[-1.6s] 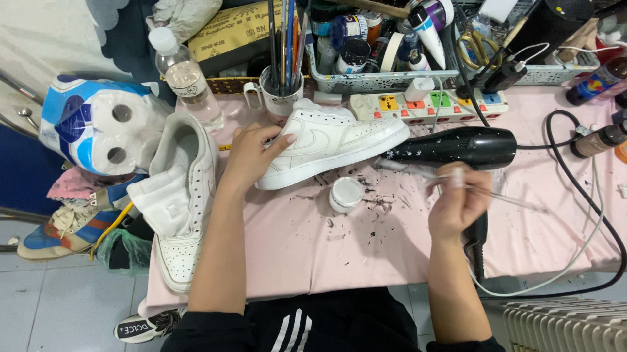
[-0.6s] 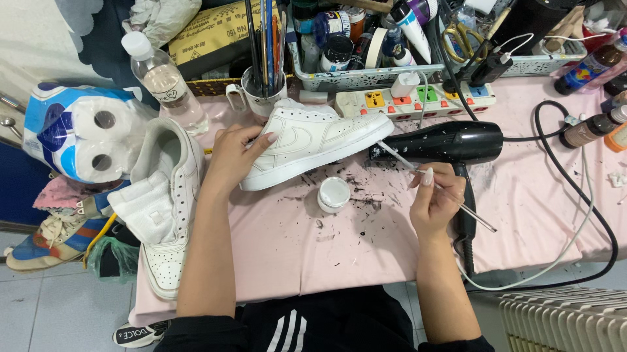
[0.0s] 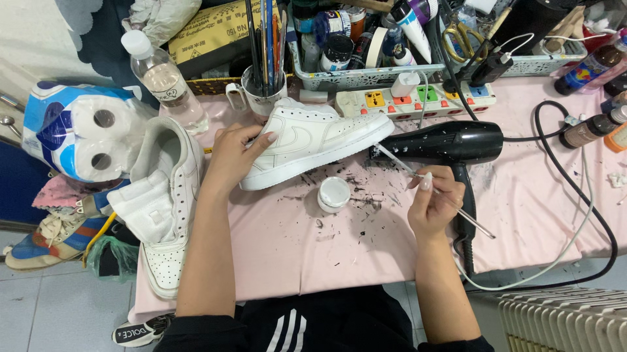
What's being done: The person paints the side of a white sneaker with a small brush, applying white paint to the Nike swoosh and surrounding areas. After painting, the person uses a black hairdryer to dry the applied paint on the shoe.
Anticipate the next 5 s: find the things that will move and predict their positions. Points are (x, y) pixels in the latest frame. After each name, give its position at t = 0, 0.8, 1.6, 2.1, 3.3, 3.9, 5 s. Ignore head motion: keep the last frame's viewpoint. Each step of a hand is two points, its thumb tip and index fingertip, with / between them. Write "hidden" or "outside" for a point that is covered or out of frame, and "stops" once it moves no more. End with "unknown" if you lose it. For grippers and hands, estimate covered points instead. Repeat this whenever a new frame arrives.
thin paintbrush with clear handle: (435, 191) (429, 194) (438, 177) (418, 192) (461, 173) (446, 178) (443, 179)
right hand: (424, 178)/(434, 179) (416, 179)/(427, 182) (427, 166)/(437, 169) (406, 174)/(415, 180) (459, 165)/(468, 168) (438, 167)/(448, 172) (433, 169)/(443, 172)

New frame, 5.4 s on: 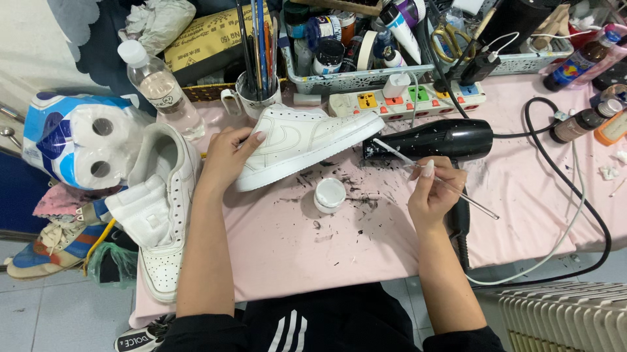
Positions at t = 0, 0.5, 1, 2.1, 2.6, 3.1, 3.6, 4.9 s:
thin paintbrush with clear handle: (436, 178) (435, 177) (428, 179) (413, 189) (418, 187) (434, 154) (393, 169) (445, 133)
right hand: (426, 166)/(437, 171) (427, 167)/(438, 171) (419, 167)/(427, 172) (402, 174)/(412, 179) (403, 172)/(413, 176) (416, 142)/(424, 148) (377, 159)/(384, 165) (440, 122)/(446, 129)

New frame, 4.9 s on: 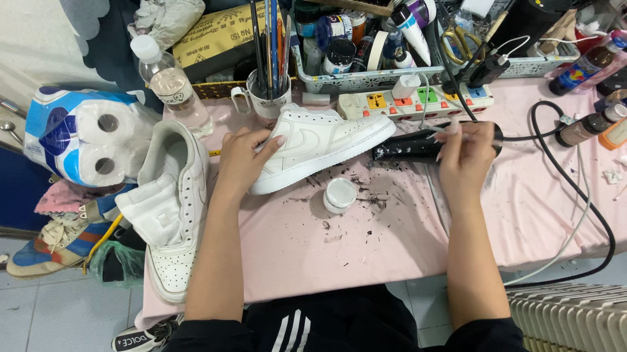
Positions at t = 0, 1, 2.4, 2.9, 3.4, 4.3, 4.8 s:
thin paintbrush with clear handle: (458, 136) (457, 139) (444, 170) (443, 168) (449, 166) (414, 195) (422, 200)
right hand: (453, 125)/(459, 132) (446, 127)/(452, 135) (431, 156)/(439, 163) (430, 153)/(437, 161) (445, 157)/(451, 164) (406, 181)/(414, 184) (416, 192)/(425, 191)

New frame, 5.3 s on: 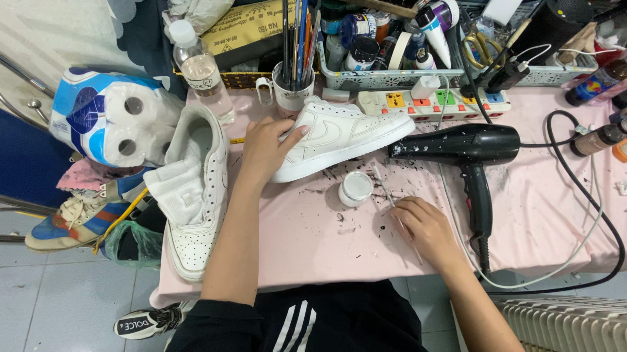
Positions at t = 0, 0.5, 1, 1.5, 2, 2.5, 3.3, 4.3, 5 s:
thin paintbrush with clear handle: (398, 215) (383, 223) stops
black hairdryer: (464, 147) (466, 146) (524, 129) (361, 103) (371, 98) (380, 100) (420, 102) (383, 126) (435, 120)
left hand: (307, 132)/(294, 134) (307, 131)/(296, 133) (307, 129)/(294, 133) (298, 130)/(298, 126) (299, 130)/(300, 125) (300, 131)/(298, 121) stops
right hand: (396, 220)/(392, 210) (462, 191)/(484, 183) (501, 185)/(516, 179) (405, 154)/(405, 111) (408, 146)/(415, 111) (412, 150)/(424, 119) (437, 150)/(452, 128) (410, 166)/(421, 143) (450, 162)/(465, 154)

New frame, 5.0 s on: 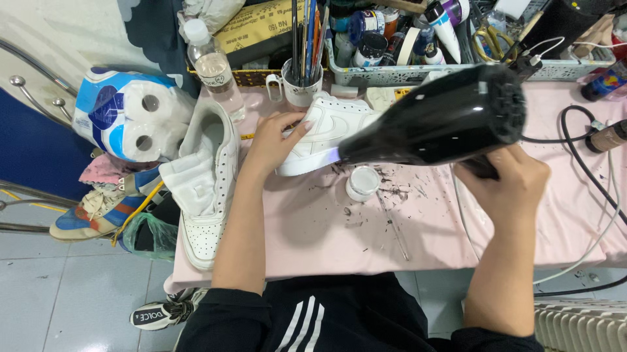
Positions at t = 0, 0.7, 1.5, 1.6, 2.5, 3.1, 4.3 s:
black hairdryer: (443, 117) (470, 113) (400, 129) (411, 128) (486, 119) (461, 128) (461, 115)
right hand: (458, 159)/(473, 151) (478, 158)/(493, 139) (419, 166)/(435, 152) (426, 163)/(443, 152) (486, 163)/(506, 147) (467, 165)/(487, 160) (470, 157)/(487, 146)

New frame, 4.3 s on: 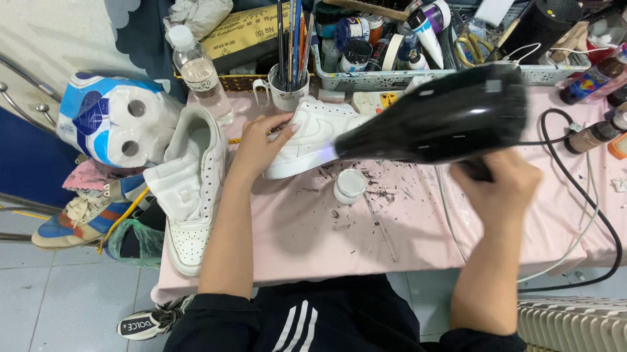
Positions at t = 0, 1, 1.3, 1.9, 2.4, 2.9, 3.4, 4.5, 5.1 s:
black hairdryer: (445, 118) (388, 102) (419, 101) (369, 129) (468, 105) (492, 103) (501, 98) (481, 107) (503, 99)
right hand: (454, 159)/(469, 148) (415, 148)/(431, 120) (427, 153)/(449, 137) (404, 179)/(415, 149) (478, 164)/(499, 144) (494, 163)/(518, 143) (500, 163)/(525, 136) (488, 166)/(510, 146) (499, 160)/(523, 142)

